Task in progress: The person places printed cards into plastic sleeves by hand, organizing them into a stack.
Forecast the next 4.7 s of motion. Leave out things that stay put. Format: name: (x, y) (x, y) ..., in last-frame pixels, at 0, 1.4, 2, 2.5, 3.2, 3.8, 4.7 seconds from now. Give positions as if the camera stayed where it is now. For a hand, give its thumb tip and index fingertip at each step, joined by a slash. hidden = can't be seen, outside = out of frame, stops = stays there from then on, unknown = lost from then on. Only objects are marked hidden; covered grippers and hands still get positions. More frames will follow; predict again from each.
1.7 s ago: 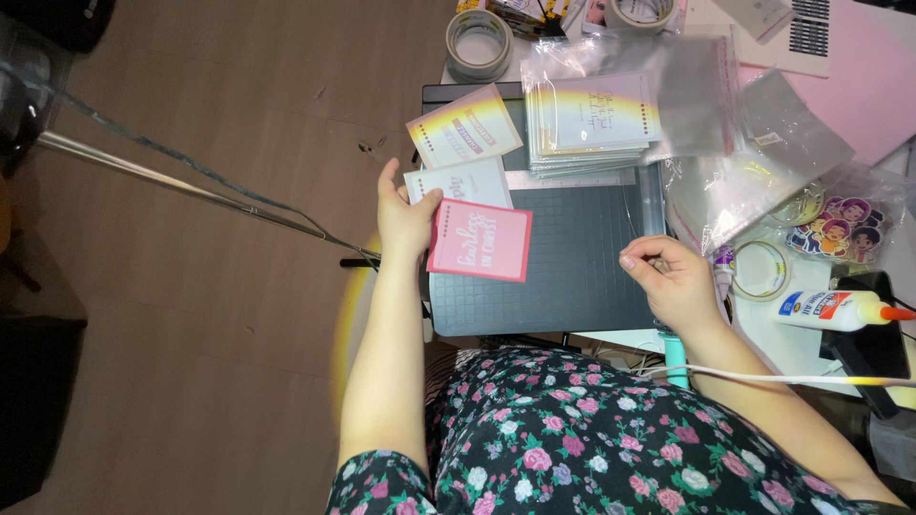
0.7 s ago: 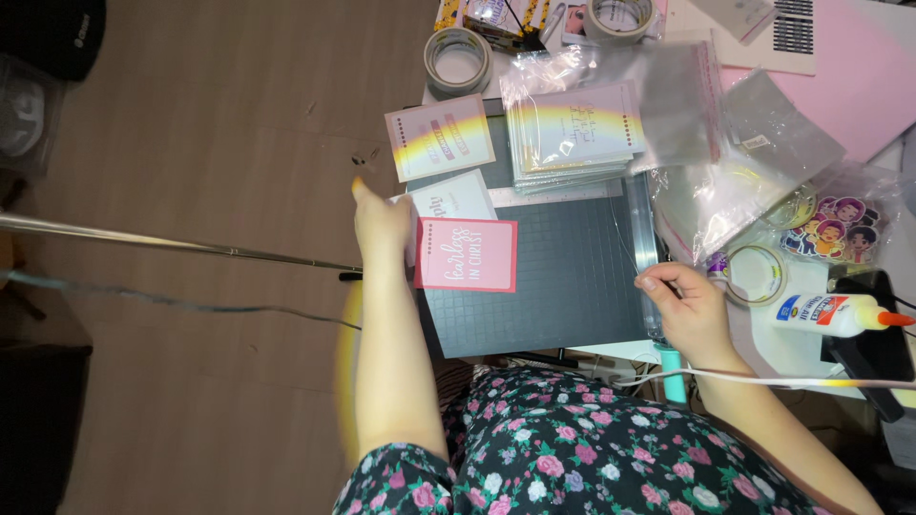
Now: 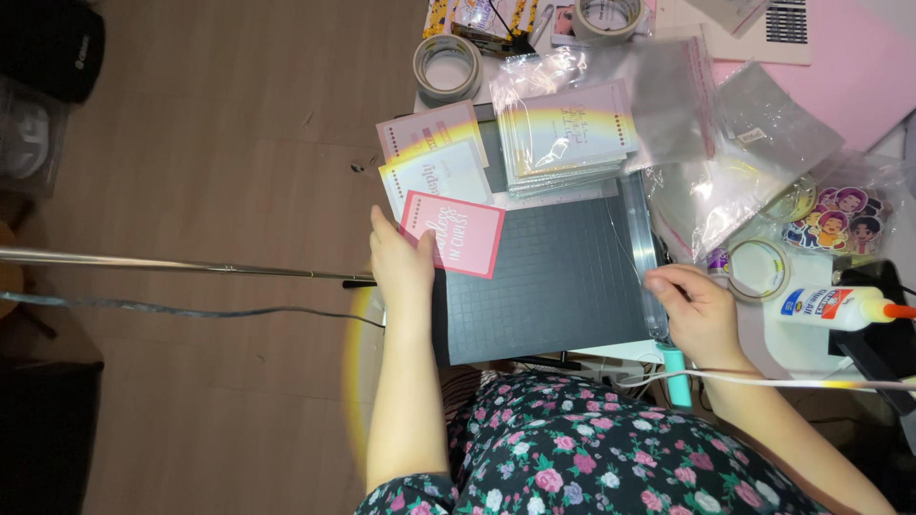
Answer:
pack of empty clear sleeves: (751, 150) (751, 150) (751, 150) (751, 150) (751, 150) (751, 150) (727, 167)
left hand: (429, 233)/(372, 209) (591, 239)/(572, 191) (529, 236)/(608, 229) (604, 332)/(590, 276) (599, 338)/(577, 280) (666, 343)/(643, 275) (603, 217)/(602, 184)
right hand: (654, 279)/(650, 279) (644, 360)/(577, 249) (668, 419)/(566, 301) (623, 316)/(582, 257) (640, 393)/(568, 327) (684, 348)/(631, 331) (709, 212)/(742, 211)

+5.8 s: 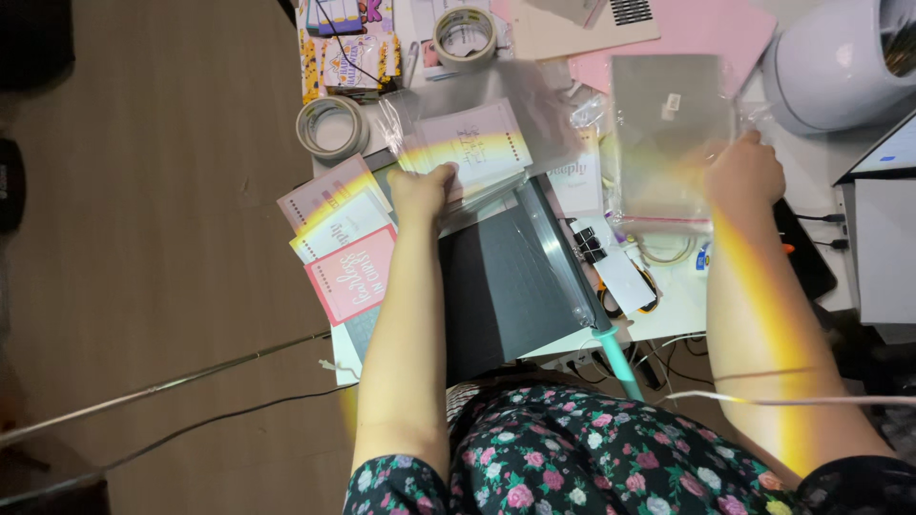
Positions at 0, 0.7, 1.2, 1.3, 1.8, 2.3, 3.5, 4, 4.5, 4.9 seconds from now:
stack of cards in clear sleeves: (469, 143) (479, 188) (483, 225) (484, 239) (482, 265) (455, 113) (472, 138) (462, 125) (458, 131) (449, 160)
left hand: (452, 165)/(414, 177) (484, 235)/(443, 219) (467, 288)/(435, 252) (469, 291)/(436, 254) (351, 212)/(427, 203) (368, 36)/outside (445, 199)/(401, 170) (436, 160)/(402, 151) (432, 159)/(363, 143) (510, 242)/(491, 182)
right hand: (716, 156)/(751, 143) (501, 207)/(497, 186) (519, 259)/(516, 242) (518, 263)/(513, 247) (526, 283)/(513, 244) (495, 155)/(481, 124) (564, 112)/(560, 102) (574, 86)/(583, 67) (573, 160)/(589, 122) (584, 135)/(581, 118)

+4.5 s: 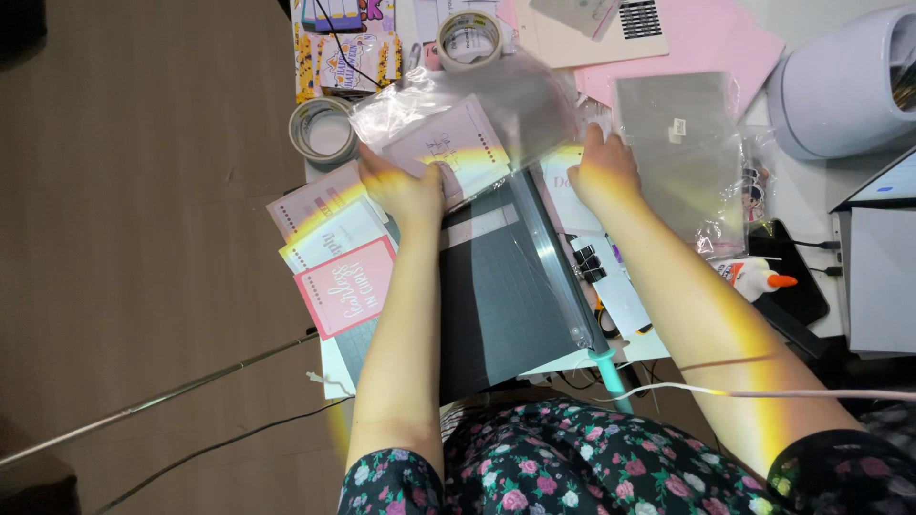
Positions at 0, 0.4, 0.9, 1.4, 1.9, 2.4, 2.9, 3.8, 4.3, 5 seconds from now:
stack of cards in clear sleeves: (458, 136) (449, 168) (450, 153) (450, 189) (452, 179) (454, 149) (455, 144) (465, 259) (455, 290) (445, 278)
stack of 'Deeply' cards: (570, 193) (579, 197) (637, 188) (508, 326) (501, 322) (519, 297) stops
left hand: (431, 164)/(359, 144) (509, 254)/(492, 193) (485, 212)/(494, 175) (450, 262)/(392, 250) (439, 237)/(393, 215) (414, 165)/(359, 156) (428, 162)/(373, 133) (410, 326)/(368, 278) (447, 358)/(427, 325) (457, 330)/(440, 309)
right hand: (575, 171)/(592, 133) (587, 146)/(584, 128) (680, 144)/(679, 121) (524, 276)/(518, 255) (499, 268)/(499, 249) (485, 225)/(481, 203) (483, 221)/(485, 195) (484, 295)/(488, 253) (496, 327)/(503, 294) (486, 300)/(501, 248)

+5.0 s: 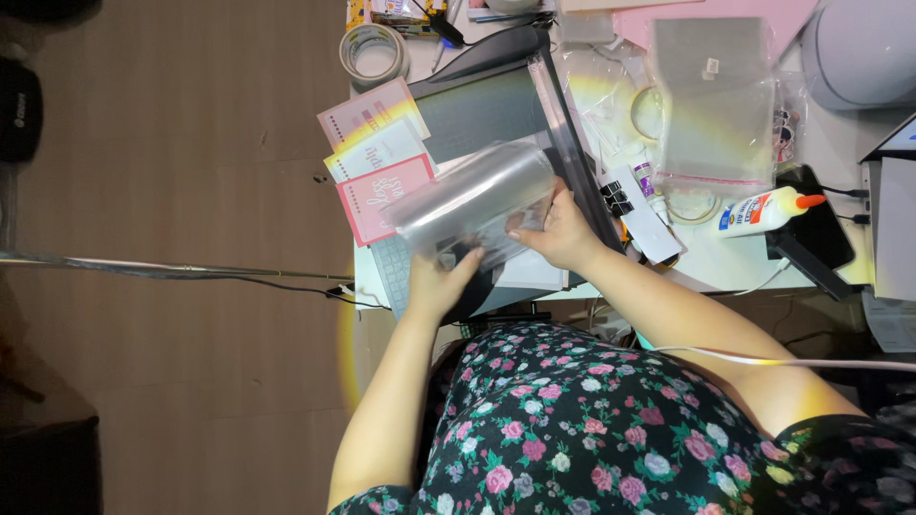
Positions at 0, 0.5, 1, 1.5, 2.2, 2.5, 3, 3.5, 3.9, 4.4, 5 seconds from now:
stack of cards in clear sleeves: (475, 205) (475, 241) (463, 226) (472, 216) (459, 212) (455, 210) (461, 213) (460, 216) (449, 199) (440, 202) (454, 207)
left hand: (486, 250)/(470, 231) (457, 256)/(443, 235) (406, 190)/(372, 156) (420, 178)/(378, 136) (441, 251)/(443, 214) (497, 270)/(526, 255) (541, 296)/(525, 268) (519, 288)/(523, 268) (511, 272)/(511, 249) (488, 266)/(489, 255) (526, 277)/(521, 269)
right hand: (512, 234)/(530, 183) (521, 266)/(513, 180) (521, 264)/(524, 190) (530, 240)/(545, 211) (539, 246)/(552, 220) (541, 260)/(548, 239) (552, 263)/(555, 247) (552, 240)/(551, 236) (548, 232)/(545, 232) (544, 249)/(541, 235) (545, 255)/(541, 241)

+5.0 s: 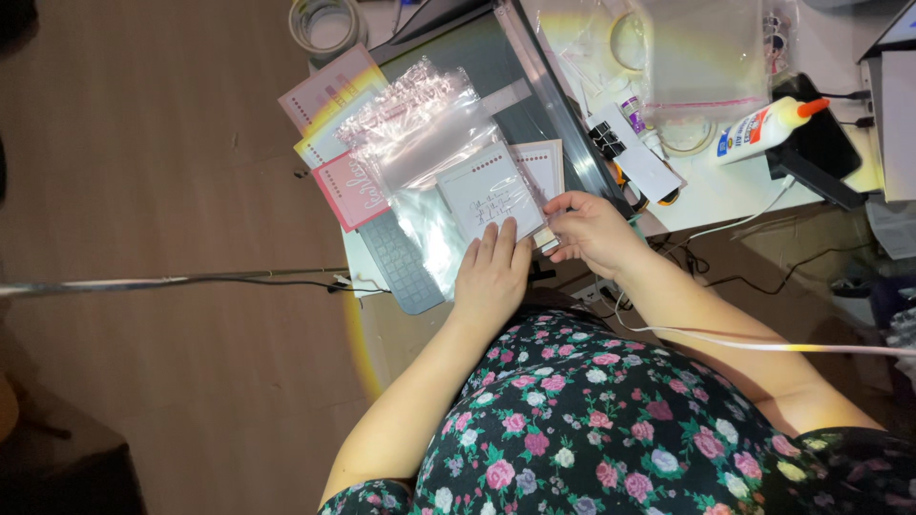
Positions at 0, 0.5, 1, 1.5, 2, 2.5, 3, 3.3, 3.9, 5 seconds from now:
stack of cards in clear sleeves: (448, 179) (447, 185) (432, 193) (425, 185) (430, 181) (423, 177) (427, 185) (421, 180) stops
left hand: (530, 248)/(524, 239) (520, 247)/(545, 226) (507, 258)/(519, 239) (492, 254)/(526, 232) (482, 255)/(490, 248) (474, 253)/(489, 234) (481, 255)/(491, 240) (458, 253)/(476, 228) (485, 243)/(483, 235) (483, 245)/(486, 237)
right hand: (549, 225)/(544, 212) (541, 224)/(537, 212) (573, 237)/(561, 222) (727, 149)/(751, 150) (666, 212)/(681, 205) (559, 238)/(559, 236) (512, 219)/(515, 213) (511, 226)/(523, 220) (520, 219)/(517, 227) (505, 217)/(503, 201)

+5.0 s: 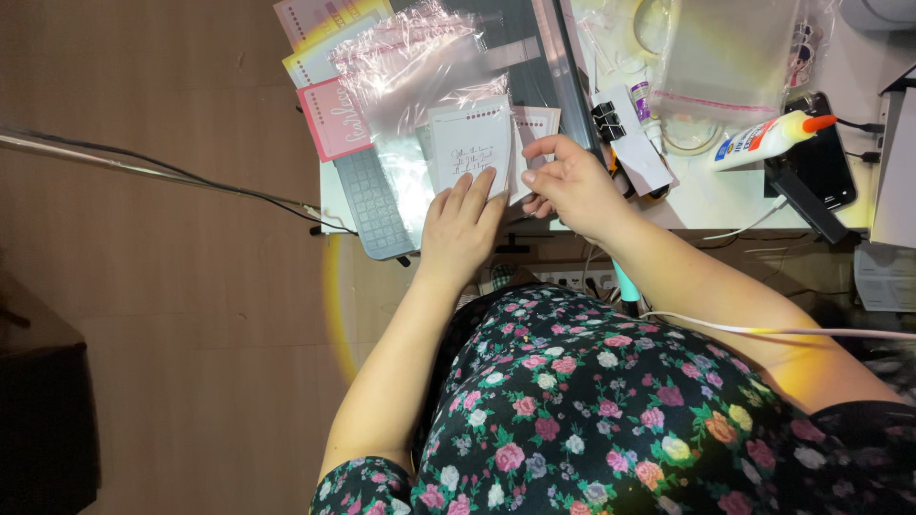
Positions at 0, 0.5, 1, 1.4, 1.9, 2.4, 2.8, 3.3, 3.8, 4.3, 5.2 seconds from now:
left hand: (500, 204)/(503, 195) (468, 200)/(498, 181) (524, 217)/(497, 190) (456, 199)/(461, 172) (506, 206)/(510, 199) (472, 193)/(471, 180) (467, 194)/(485, 179) (497, 201)/(491, 196) (456, 191)/(469, 168) (489, 201)/(488, 194) (478, 199)/(490, 182)
right hand: (525, 174)/(525, 155) (514, 197)/(540, 172) (532, 173)/(536, 177) (532, 192)/(547, 175) (554, 193)/(556, 171) (543, 160)/(542, 148) (532, 201)/(552, 161) (526, 180)/(526, 168) (525, 194)/(545, 166) (531, 181)/(536, 165) (531, 195)/(546, 165)

